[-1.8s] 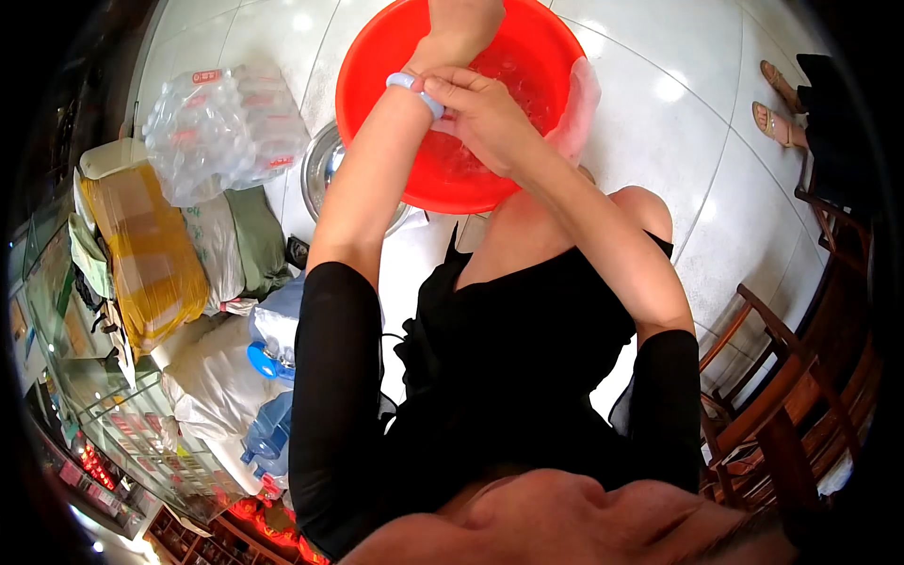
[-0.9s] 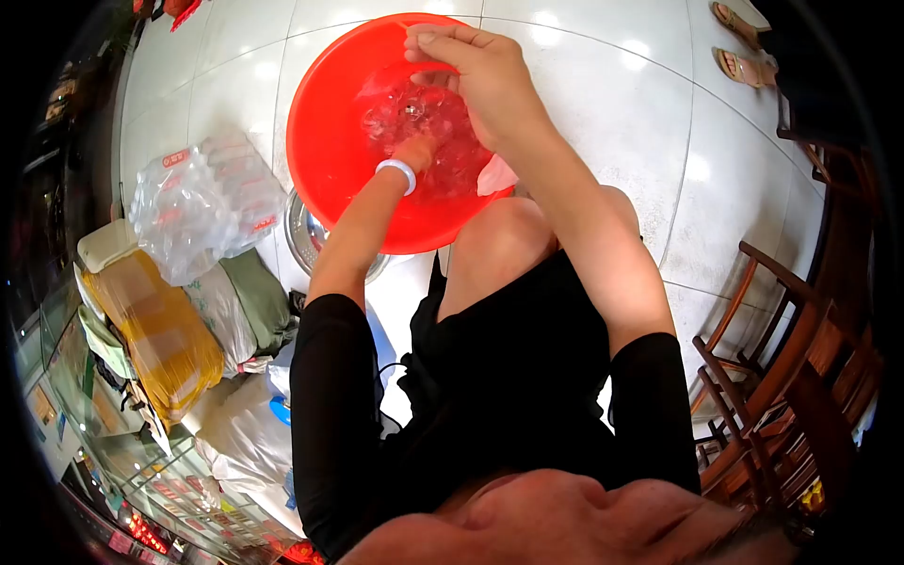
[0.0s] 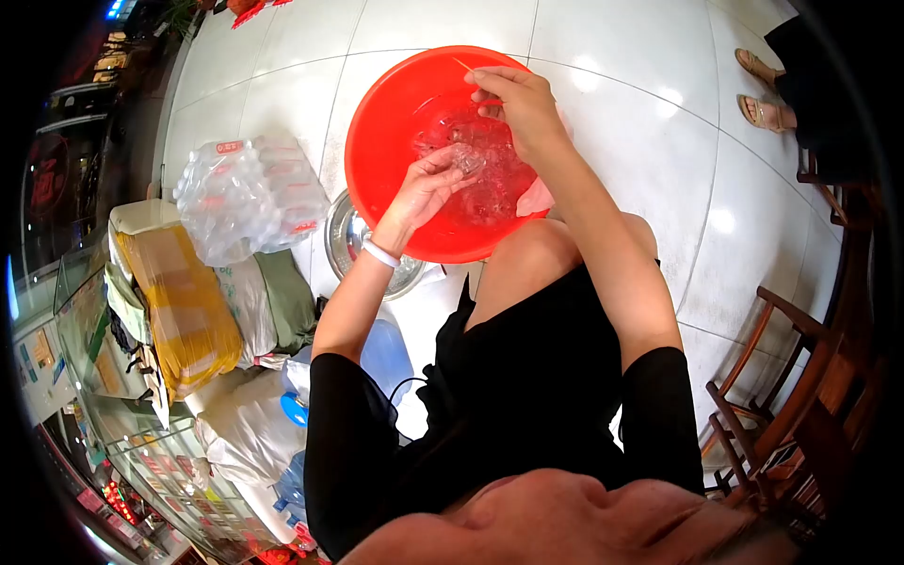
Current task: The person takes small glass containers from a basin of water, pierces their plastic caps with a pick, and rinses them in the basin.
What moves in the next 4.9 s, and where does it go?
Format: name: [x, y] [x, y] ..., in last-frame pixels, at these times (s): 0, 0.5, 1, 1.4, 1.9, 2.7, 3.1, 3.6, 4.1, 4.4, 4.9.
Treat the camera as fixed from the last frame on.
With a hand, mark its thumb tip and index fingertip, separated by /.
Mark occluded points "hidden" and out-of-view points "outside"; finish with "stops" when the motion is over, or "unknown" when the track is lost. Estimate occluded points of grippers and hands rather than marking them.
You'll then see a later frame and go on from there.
thin wooden toothpick: [463, 65] [457, 68] [451, 71] [446, 76] [460, 58] [467, 51] [470, 50] [474, 46] [490, 49] [492, 37] [483, 49]
small clear glass container: [468, 161] [455, 160] [458, 159] [454, 172] [457, 163] [462, 148] [445, 144] hidden hidden hidden [428, 151]
left hand: [459, 168]/[466, 143] [432, 145]/[460, 146] [434, 145]/[465, 147] [445, 159]/[459, 158] [446, 193]/[449, 177] [469, 163]/[470, 153] [462, 159]/[460, 145] [453, 193]/[452, 178] [463, 189]/[463, 169] [454, 179]/[453, 162] [412, 134]/[460, 136]
right hand: [479, 76]/[468, 77] [473, 79]/[464, 81] [469, 81]/[459, 85] [463, 85]/[453, 89] [475, 70]/[465, 75] [483, 67]/[472, 71] [489, 64]/[477, 66] [488, 60]/[478, 63] [506, 53]/[496, 54] [502, 56]/[491, 58] [496, 61]/[487, 66]

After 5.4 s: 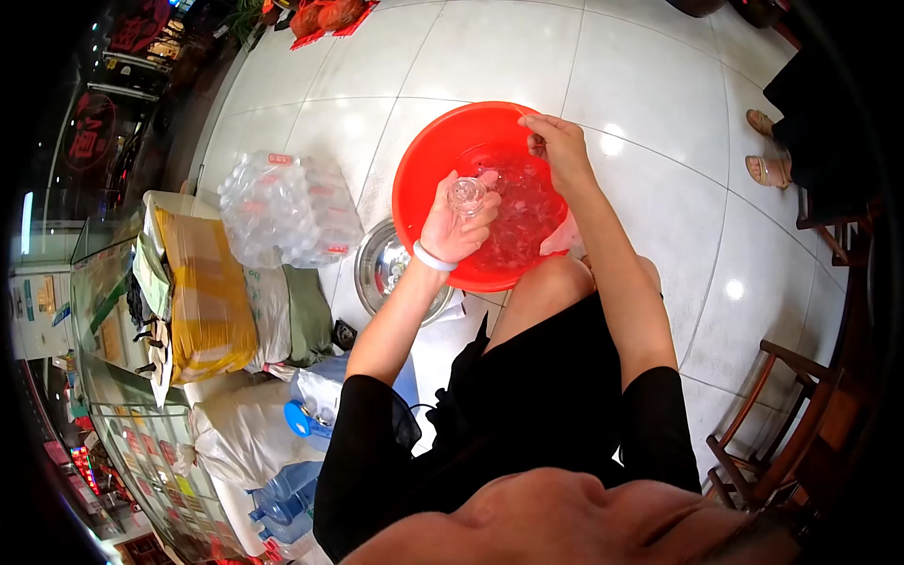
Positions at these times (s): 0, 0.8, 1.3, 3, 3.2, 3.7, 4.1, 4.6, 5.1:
thin wooden toothpick: [518, 113] [513, 114] [509, 113] [505, 118] [504, 118] [504, 119] [506, 117] [509, 117] [493, 133]
small clear glass container: [466, 195] [475, 195] [472, 193] [478, 190] [474, 195] [465, 207] [436, 180] [366, 190] [422, 293]
left hand: [452, 173]/[491, 176] [446, 174]/[491, 184] [445, 177]/[474, 178] [459, 191]/[481, 167] [457, 199]/[480, 172] [437, 186]/[480, 182] [440, 183]/[456, 168] [378, 176]/[372, 174] [435, 298]/[421, 294]
right hand: [529, 120]/[521, 123] [524, 123]/[518, 127] [521, 125]/[515, 126] [516, 128]/[511, 131] [517, 128]/[511, 133] [515, 128]/[510, 133] [518, 126]/[512, 130] [520, 128]/[511, 130] [506, 138]/[500, 143]

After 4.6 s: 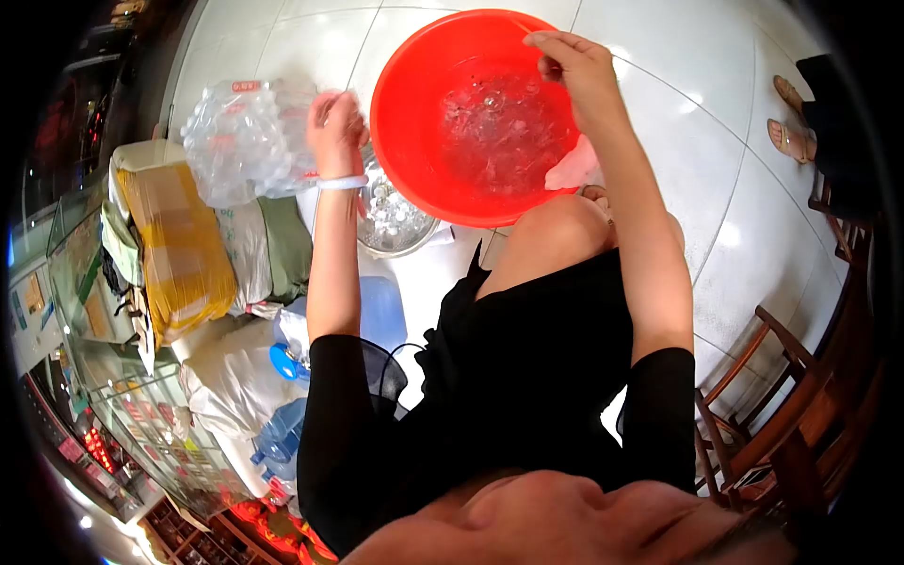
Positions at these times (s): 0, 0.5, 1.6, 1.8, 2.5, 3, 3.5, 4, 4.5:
thin wooden toothpick: [523, 27] [499, 44] [508, 35] [517, 29] [518, 31] [516, 29] [519, 28] [516, 33] hidden
small clear glass container: [333, 116] [407, 217] hidden hidden hidden hidden hidden hidden hidden
left hand: [347, 98]/[340, 96] [422, 223]/[406, 218] [479, 193]/[484, 176] [470, 201]/[473, 192] [467, 198]/[469, 192] [466, 195]/[468, 192] [462, 191]/[465, 187] [483, 186]/[486, 176] [473, 167]/[477, 150]
right hand: [537, 41]/[525, 43] [516, 52]/[507, 57] [522, 46]/[512, 51] [537, 43]/[524, 49] [534, 43]/[522, 47] [534, 42]/[524, 51] [537, 41]/[524, 43] [530, 46]/[520, 51] [520, 50]/[513, 53]

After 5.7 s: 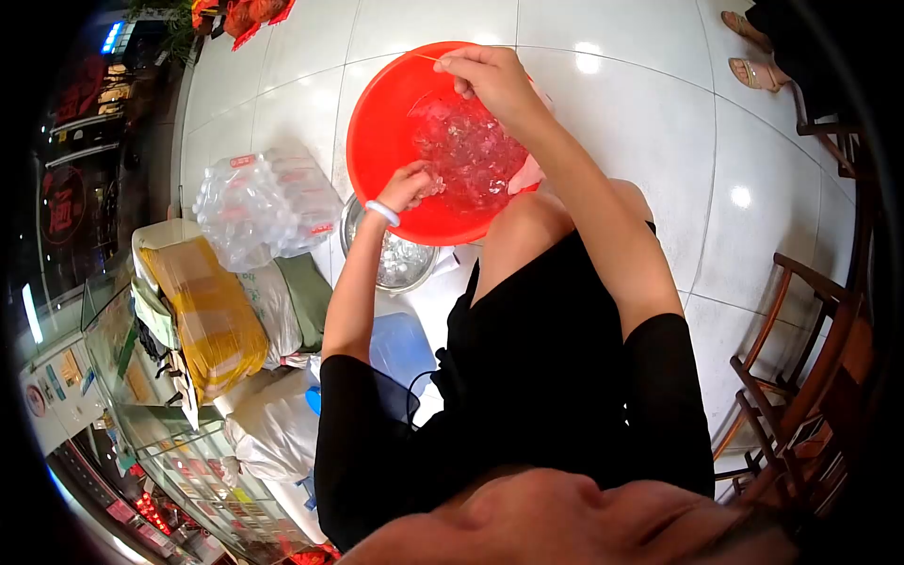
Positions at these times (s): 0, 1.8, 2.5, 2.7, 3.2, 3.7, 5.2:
thin wooden toothpick: [425, 58] [417, 66] [418, 64] [419, 67] [416, 69] [417, 77] [409, 83]
small clear glass container: [431, 182] hidden [442, 155] [439, 148] [425, 147] [407, 145] [419, 158]
left hand: [434, 184]/[435, 177] [445, 163]/[445, 155] [438, 151]/[441, 152] [441, 152]/[449, 150] [440, 188]/[432, 183] [384, 137]/[410, 132] [398, 152]/[434, 133]
right hand: [445, 66]/[437, 71] [431, 72]/[426, 76] [437, 71]/[430, 74] [436, 71]/[429, 76] [430, 79]/[423, 83] [434, 81]/[431, 88] [429, 87]/[424, 92]

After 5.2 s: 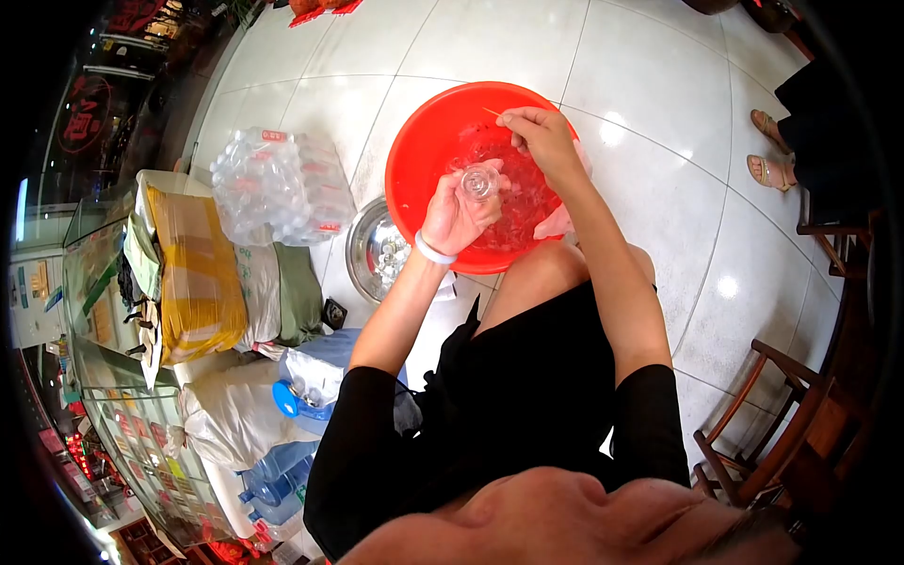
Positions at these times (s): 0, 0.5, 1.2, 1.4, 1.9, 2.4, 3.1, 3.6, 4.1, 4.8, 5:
small clear glass container: [479, 182] [481, 180] [481, 182] [478, 177] [480, 182] [487, 182] [491, 188] [487, 190] [486, 195] [460, 173] [461, 172]
left hand: [462, 171]/[498, 164] [465, 181]/[480, 157] [459, 181]/[486, 170] [448, 171]/[482, 166] [454, 174]/[488, 171] [460, 173]/[491, 172] [482, 185]/[495, 173] [494, 202]/[488, 168] [498, 204]/[491, 185] [440, 175]/[468, 149] [444, 173]/[476, 148]

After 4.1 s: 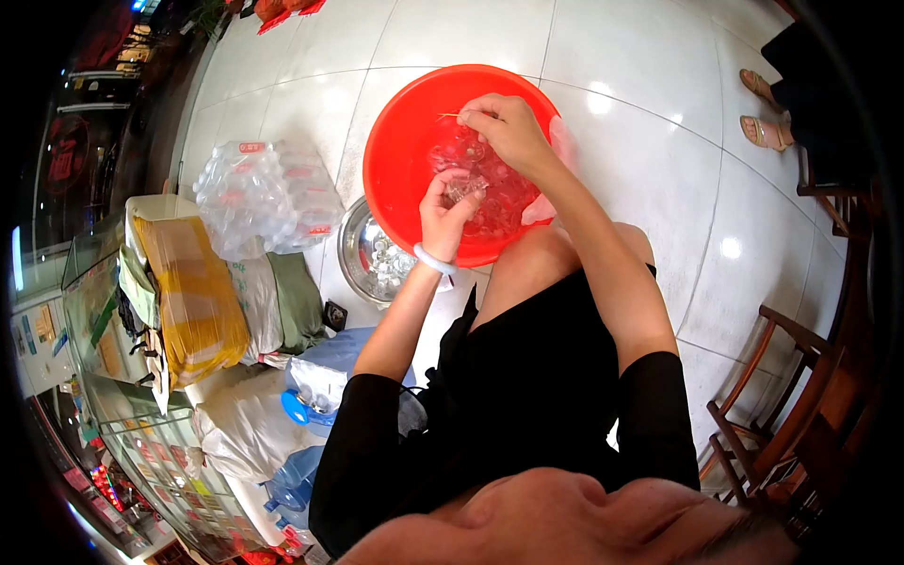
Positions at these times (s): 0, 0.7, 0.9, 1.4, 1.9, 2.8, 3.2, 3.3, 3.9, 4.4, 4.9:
thin wooden toothpick: [448, 114] [457, 102] [453, 105] [453, 107] [469, 77] [468, 96] [458, 107] [462, 113] [420, 141] [409, 163] hidden
small clear glass container: [463, 188] [428, 171] [429, 169] [433, 168] [429, 170] [423, 173] [380, 262] [399, 266] hidden hidden hidden
left hand: [477, 195]/[468, 176] [406, 177]/[436, 144] [410, 174]/[443, 141] [415, 170]/[449, 140] [470, 194]/[468, 181] [441, 186]/[443, 165] [395, 265]/[381, 263] [416, 270]/[405, 269] [346, 218]/[340, 212] [425, 112]/[425, 101] [437, 113]/[440, 101]
right hand: [465, 116]/[464, 117] [472, 107]/[471, 111] [471, 109]/[469, 112] [470, 110]/[469, 111] [486, 86]/[480, 89] [481, 100]/[476, 100] [472, 112]/[468, 116] [470, 115]/[469, 114] [436, 144]/[433, 148] [420, 169]/[407, 172] [425, 160]/[411, 161]

